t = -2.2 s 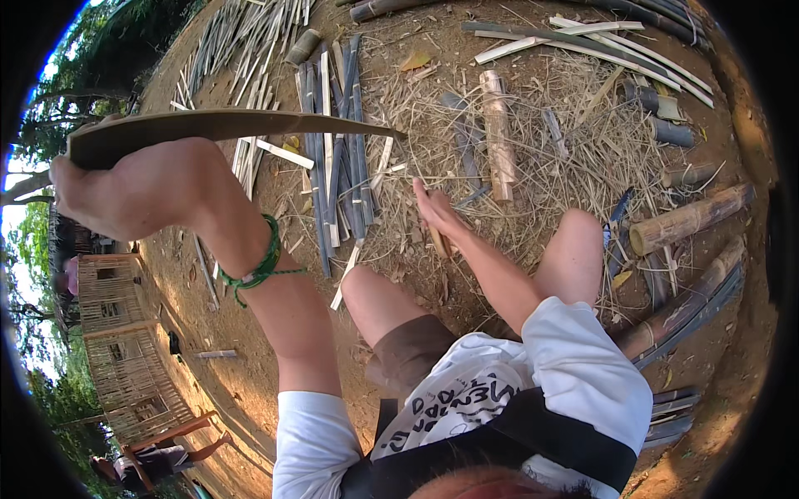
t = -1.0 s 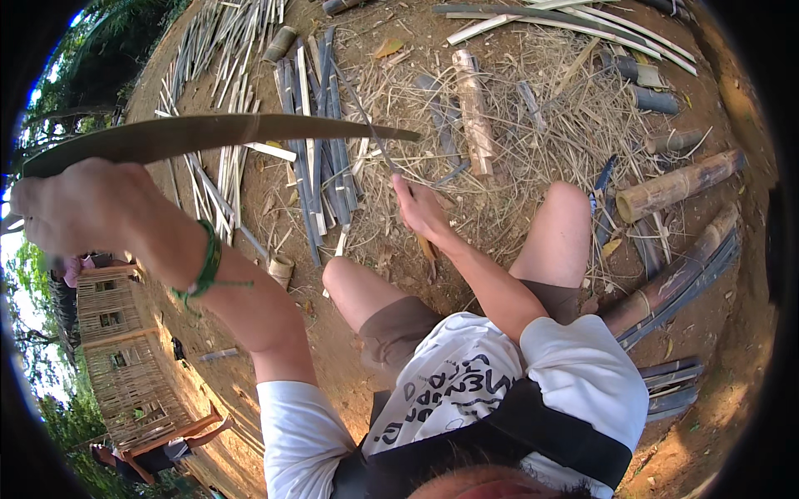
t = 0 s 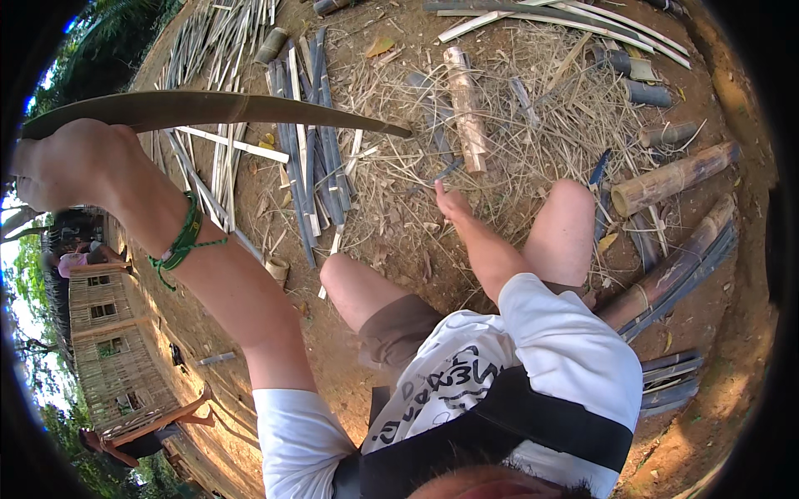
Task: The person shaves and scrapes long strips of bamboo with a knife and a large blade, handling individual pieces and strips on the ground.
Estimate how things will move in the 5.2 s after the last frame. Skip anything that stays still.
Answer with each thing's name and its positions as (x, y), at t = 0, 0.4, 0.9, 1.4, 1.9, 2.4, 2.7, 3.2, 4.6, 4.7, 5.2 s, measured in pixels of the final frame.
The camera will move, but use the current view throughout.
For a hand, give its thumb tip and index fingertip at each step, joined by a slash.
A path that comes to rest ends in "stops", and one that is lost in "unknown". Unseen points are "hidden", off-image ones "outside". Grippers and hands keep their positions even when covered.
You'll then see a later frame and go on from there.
olive-green bamboo strip: (243, 107) (225, 119) (219, 125) (220, 122) (229, 91) (217, 100) (214, 102) (199, 119) (186, 151) (192, 143) (180, 182)
machete with wooden handle: (438, 178) (424, 170) (401, 165) (404, 162) (390, 158) (365, 161) (366, 163) (358, 180) (371, 182) (381, 173) (421, 200)
right hand: (423, 181)/(431, 211) (426, 176)/(428, 206) (406, 178)/(397, 195) (402, 177)/(401, 199) (390, 174)/(389, 197) (378, 179)/(380, 203) (377, 181)/(377, 206) (373, 195)/(375, 221) (383, 199)/(387, 225) (385, 192)/(387, 217) (423, 225)/(428, 217)

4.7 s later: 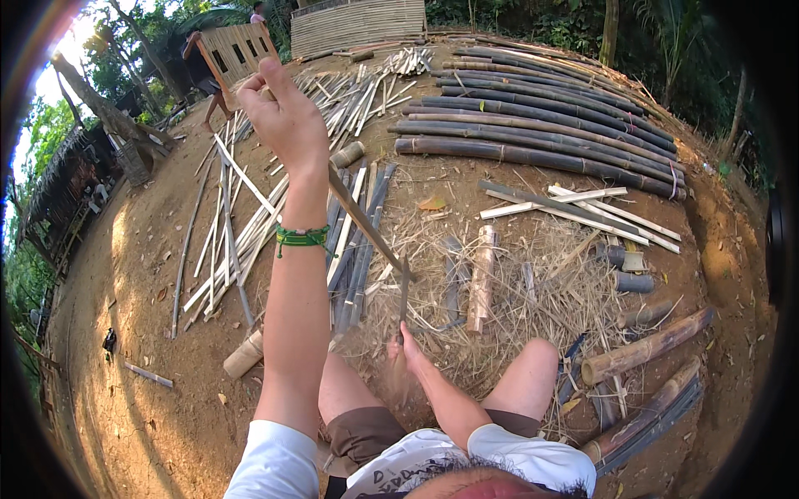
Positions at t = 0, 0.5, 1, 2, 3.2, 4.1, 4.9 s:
olive-green bamboo strip: (348, 202) (317, 218) (311, 197) (320, 188) (324, 198) (328, 194) (315, 199)
machete with wooden handle: (403, 306) (420, 342) (425, 353) (431, 354) (428, 347) (405, 304) (389, 303)
left hand: (263, 64)/(270, 83) (220, 96)/(242, 106) (234, 93)/(251, 93) (248, 78)/(259, 86) (241, 81)/(260, 90) (250, 74)/(266, 82) (225, 84)/(238, 90)
right hand: (399, 322)/(392, 342) (413, 363)/(419, 358) (422, 377)/(424, 382) (425, 380)/(429, 388) (420, 366)/(423, 377) (392, 332)/(400, 336) (386, 335)/(391, 338)

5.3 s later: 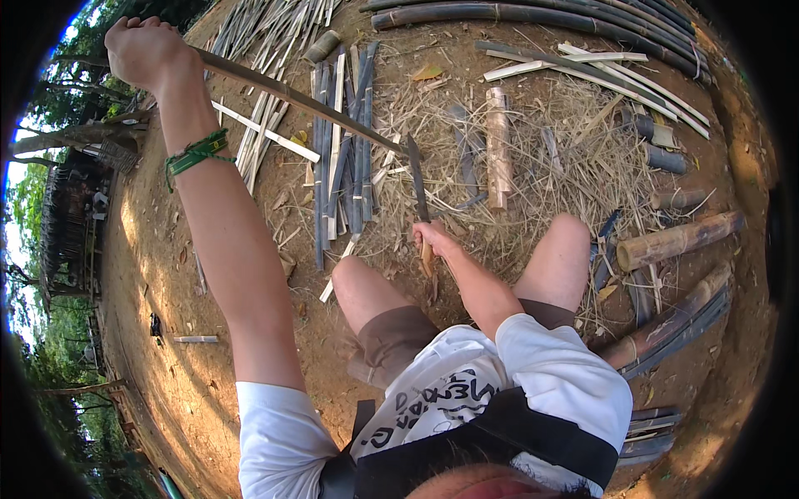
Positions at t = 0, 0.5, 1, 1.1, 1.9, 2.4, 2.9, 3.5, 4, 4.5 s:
olive-green bamboo strip: (285, 92) (283, 98) (280, 99) (303, 90) (297, 77) (295, 72) (327, 71) (311, 66) (322, 62) (280, 55)
machete with wooden handle: (419, 193) (419, 192) (385, 182) (370, 154) (334, 144) (343, 142) (372, 149) (362, 137) (367, 122) (408, 165)
left hand: (122, 32)/(136, 33) (111, 54)/(129, 47) (123, 25)/(141, 20) (142, 3)/(161, 0) outside outside outside outside outside outside
right hand: (409, 234)/(413, 236) (404, 229)/(409, 232) (386, 229)/(391, 230) (366, 222)/(372, 222) (344, 221)/(353, 216) (347, 220)/(356, 218) (347, 221)/(355, 218) (348, 194)/(354, 195) (353, 188)/(359, 190) (411, 210)/(417, 208)

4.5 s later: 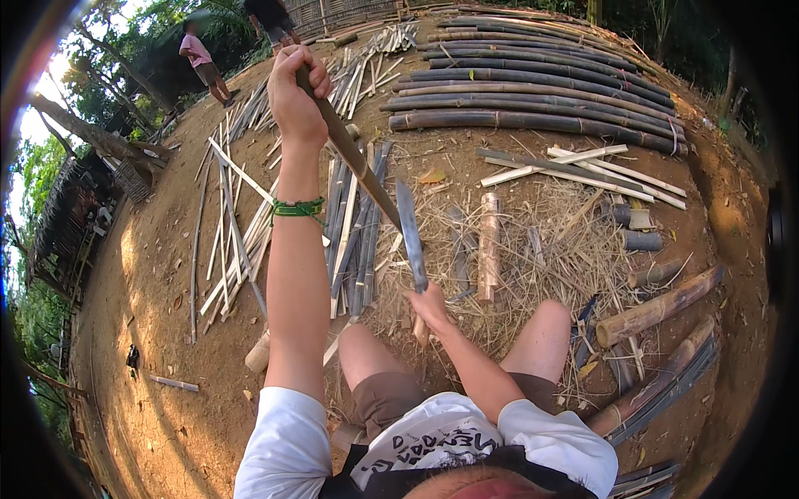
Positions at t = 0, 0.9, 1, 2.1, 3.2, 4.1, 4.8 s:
olive-green bamboo strip: (348, 150) (317, 285) (319, 290) (508, 209) outside hidden hidden
machete with wooden handle: (416, 256) (451, 319) stops
left hand: (298, 53)/(311, 58) (184, 282)/(208, 289) (186, 306)/(209, 309) (434, 344)/(434, 330) (449, 318)/(447, 313) (503, 260)/(483, 239) (498, 269)/(487, 246)
right hand: (413, 296)/(418, 295) (363, 255)/(337, 276) (360, 256)/(335, 277) (499, 215)/(509, 211) outside (551, 269)/(558, 262) (513, 173)/(514, 165)

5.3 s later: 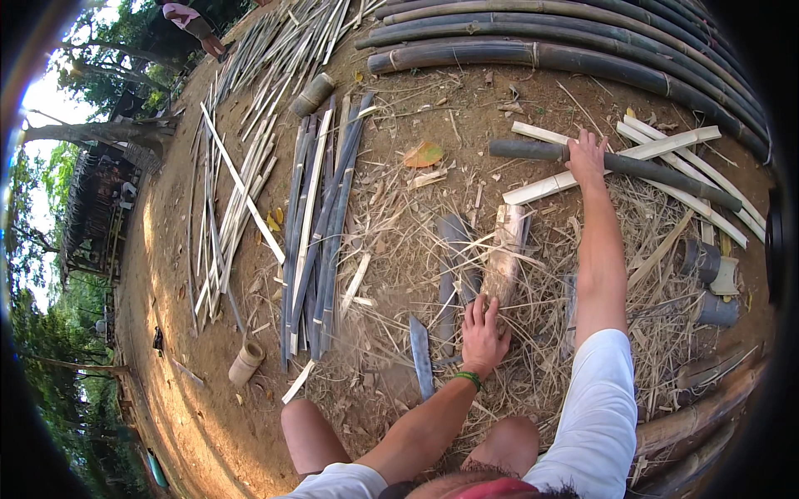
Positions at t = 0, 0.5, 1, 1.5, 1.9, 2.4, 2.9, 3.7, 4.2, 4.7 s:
machete with wooden handle: (423, 372) (423, 372) (423, 372) (423, 372) (452, 372) (368, 385) (246, 446) (199, 405) (227, 418) (226, 428)
dark green bamboo strip: (618, 163) (518, 137) (260, 285) (176, 387) (177, 369) (209, 297) (252, 320) (242, 329) (239, 321) (239, 319)
left hand: (507, 331)/(495, 299) (513, 329)/(496, 289) (121, 449)/(103, 386) (96, 430)/(89, 407) (84, 419)/(76, 398) (78, 438)/(71, 420) (123, 496)/(110, 465) (120, 492)/(107, 457) stops
right hand: (576, 157)/(573, 138) (466, 254)/(475, 248) (165, 449)/(153, 434) (306, 411)/(312, 394) (439, 411)/(455, 405) (340, 435)/(354, 427) (231, 487)/(241, 480) (211, 478)/(232, 470) (218, 474)/(236, 469) (214, 479)/(233, 472)

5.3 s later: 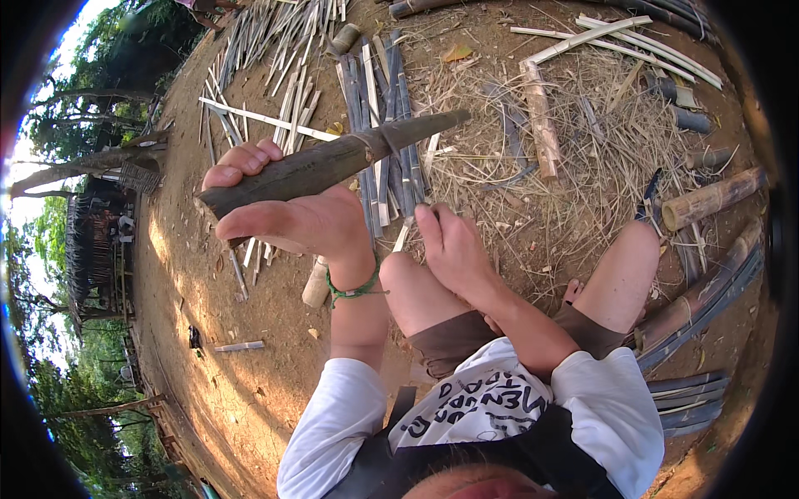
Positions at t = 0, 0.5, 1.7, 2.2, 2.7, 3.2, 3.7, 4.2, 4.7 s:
machete with wooden handle: (404, 175) (364, 184) (408, 187) (366, 193) (451, 191) (469, 194) (480, 175) (486, 171) (476, 185)
dark green bamboo strip: (357, 150) (349, 156) (358, 172) (355, 171) (349, 163) (338, 163) (336, 157) (336, 146) (335, 145)
left hand: (220, 266)/(241, 176) (211, 260)/(235, 182) (225, 275)/(249, 199) (207, 250)/(240, 198) (179, 261)/(215, 195) (116, 303)/(144, 227) (116, 284)/(142, 208) (112, 273)/(141, 193) (104, 251)/(143, 173)
right hand: (415, 221)/(423, 228) (403, 230)/(411, 236) (423, 221)/(429, 229) (406, 243)/(416, 244) (457, 219)/(464, 233) (467, 202)/(469, 224) (483, 185)/(491, 205) (483, 183)/(490, 201) (476, 195)/(482, 212)

